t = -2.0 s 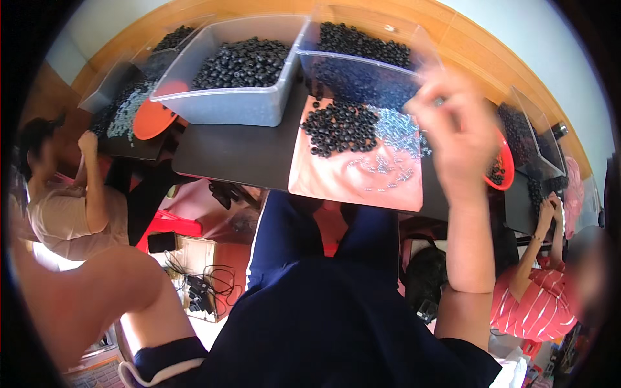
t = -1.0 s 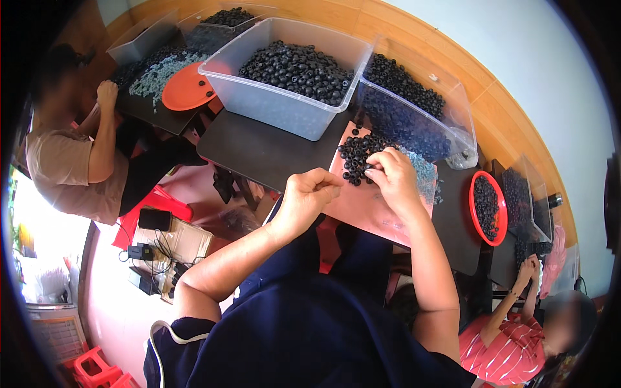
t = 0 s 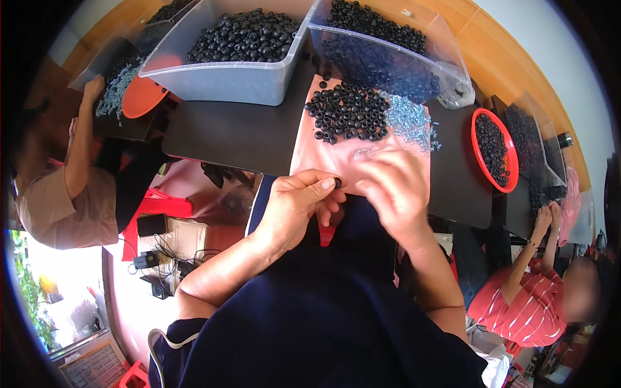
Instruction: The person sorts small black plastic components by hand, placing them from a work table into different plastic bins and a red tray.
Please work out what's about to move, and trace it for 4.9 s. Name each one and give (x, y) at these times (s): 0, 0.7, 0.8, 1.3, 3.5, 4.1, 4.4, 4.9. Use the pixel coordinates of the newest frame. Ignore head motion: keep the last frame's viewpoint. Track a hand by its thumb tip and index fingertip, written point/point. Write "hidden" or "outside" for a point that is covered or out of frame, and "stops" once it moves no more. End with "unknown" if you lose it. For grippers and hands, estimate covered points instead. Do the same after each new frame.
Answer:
small black plastic cap: (337, 182) (350, 197) (353, 194) (357, 214) (331, 168) (317, 166) (295, 131) (313, 124)
left hand: (328, 181)/(341, 187) (344, 198)/(353, 201) (345, 196)/(355, 200) (352, 213)/(358, 218) (325, 168)/(334, 172) (309, 165)/(320, 171) (290, 135)/(300, 133) (304, 128)/(318, 128)
right hand: (368, 181)/(371, 169) (381, 175)/(382, 170) (382, 175)/(383, 170) (388, 185)/(388, 177) (351, 162)/(351, 155) (333, 140)/(335, 138) (322, 163)/(323, 158) (312, 184)/(307, 177)

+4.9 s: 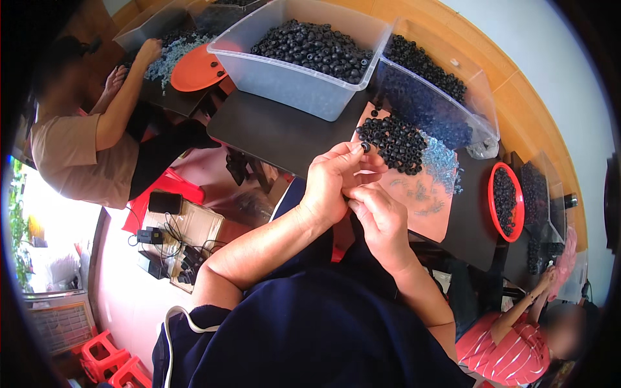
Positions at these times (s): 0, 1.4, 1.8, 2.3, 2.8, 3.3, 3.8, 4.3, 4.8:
small black plastic cap: (365, 146) (381, 189) (382, 195) (376, 199) (373, 204) hidden hidden hidden hidden
small black plastic cap: hidden hidden hidden hidden hidden hidden (372, 196) (375, 221) (368, 220)
left hand: (357, 148)/(368, 152) (373, 191)/(381, 190) (379, 199)/(381, 201) (371, 200)/(375, 203) (370, 203)/(373, 208) (361, 99)/(362, 75) (371, 194)/(375, 198) (370, 218)/(376, 221) (365, 220)/(371, 223)
right hand: (353, 201)/(352, 193) (389, 187)/(387, 182) (387, 195)/(390, 190) (382, 206)/(385, 195) (373, 210)/(377, 200) (371, 158)/(368, 153) (376, 204)/(380, 192) (379, 227)/(385, 214) (399, 185)/(398, 184)

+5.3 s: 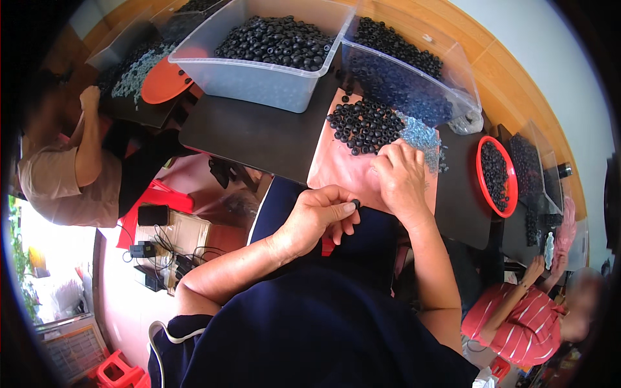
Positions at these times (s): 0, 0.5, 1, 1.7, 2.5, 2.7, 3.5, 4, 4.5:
small black plastic cap: (355, 204) (360, 178) (359, 177) (348, 169) (348, 172) (348, 170) (349, 170) (347, 171) (352, 168)
left hand: (351, 203)/(356, 206) (356, 180)/(362, 181) (355, 178)/(362, 181) (346, 171)/(351, 173) (347, 172)/(352, 175) (347, 171)/(352, 175) (347, 172)/(351, 174) (344, 173)/(349, 174) (351, 169)/(354, 173)
right hand: (380, 168)/(379, 165) (370, 180)/(371, 175) (376, 176)/(374, 165) (364, 137)/(355, 132) (368, 146)/(362, 140) (366, 144)/(361, 138) (364, 143)/(361, 136) (361, 141)/(362, 137) (366, 139)/(364, 134)

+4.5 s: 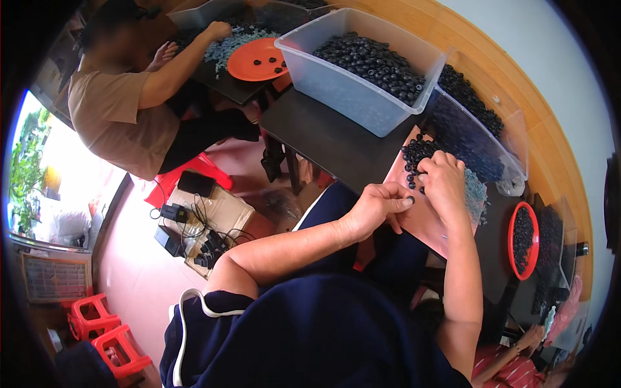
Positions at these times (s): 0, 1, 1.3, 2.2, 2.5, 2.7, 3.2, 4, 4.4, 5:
small black plastic cap: (410, 200) (399, 167) (403, 180) (412, 201) (413, 201) (411, 201) (407, 209) (410, 213) (408, 211) (403, 220)
left hand: (410, 200)/(411, 205) (396, 165)/(405, 169) (399, 176)/(406, 177) (405, 203)/(411, 203) (406, 204)/(412, 204) (405, 203)/(411, 204) (402, 211)/(406, 212) (404, 213)/(409, 215) (401, 214)/(406, 213) (400, 217)/(403, 222)
right hand: (425, 177)/(424, 172) (374, 218)/(380, 214) (406, 201)/(411, 200) (425, 202)/(425, 198) (424, 202)/(425, 197) (423, 204)/(422, 193) (415, 210)/(414, 202) (415, 213)/(413, 208) (415, 214)/(417, 208) (404, 224)/(411, 218)

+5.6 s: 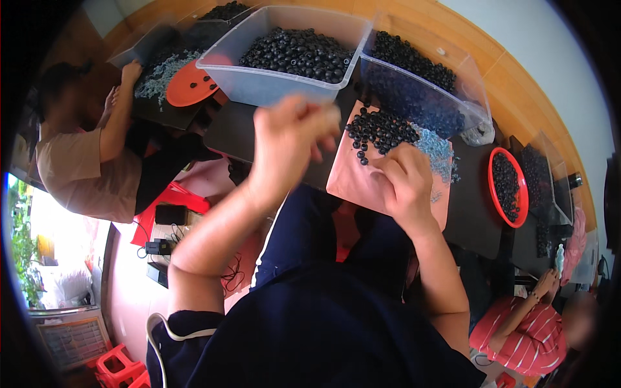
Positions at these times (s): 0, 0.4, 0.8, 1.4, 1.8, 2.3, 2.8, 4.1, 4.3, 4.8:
small black plastic cap: hidden (355, 165) (354, 161) (364, 209) (369, 229) (369, 215) (368, 202) (368, 191) stops
left hand: (331, 117)/(331, 117) (338, 170)/(335, 167) (337, 189)/(336, 184) (362, 207)/(364, 212) (368, 230)/(372, 231) (366, 220)/(370, 221) (366, 205)/(369, 206) (366, 194)/(368, 195) (365, 193)/(369, 196) unknown
right hand: (378, 173)/(378, 165) (371, 163)/(365, 158) (364, 163)/(359, 157) (368, 215)/(373, 205) (409, 186)/(409, 180) (401, 176)/(401, 174) (398, 175)/(398, 174) (373, 200)/(375, 189) (380, 193)/(375, 181) (377, 196)/(377, 187)

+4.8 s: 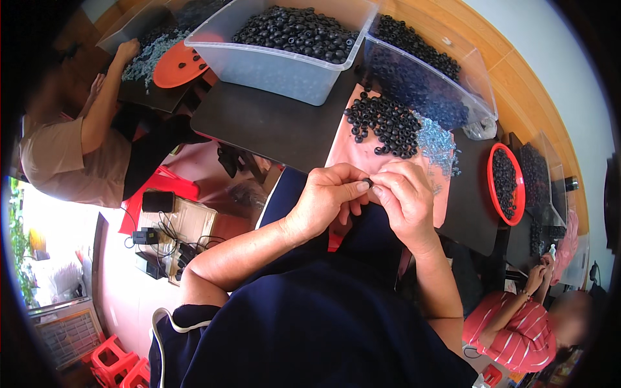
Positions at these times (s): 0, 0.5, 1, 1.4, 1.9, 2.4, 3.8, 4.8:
small black plastic cap: (368, 182) (359, 162) (356, 167) (343, 190) (309, 213) (309, 140) (361, 162) (354, 166)
right hand: (377, 188)/(378, 179) (403, 149)/(398, 143) (389, 138)/(381, 132) (372, 146)/(370, 141) (368, 147)/(369, 143) (312, 198)/(313, 193) (370, 161)/(367, 155) (363, 174)/(365, 168)

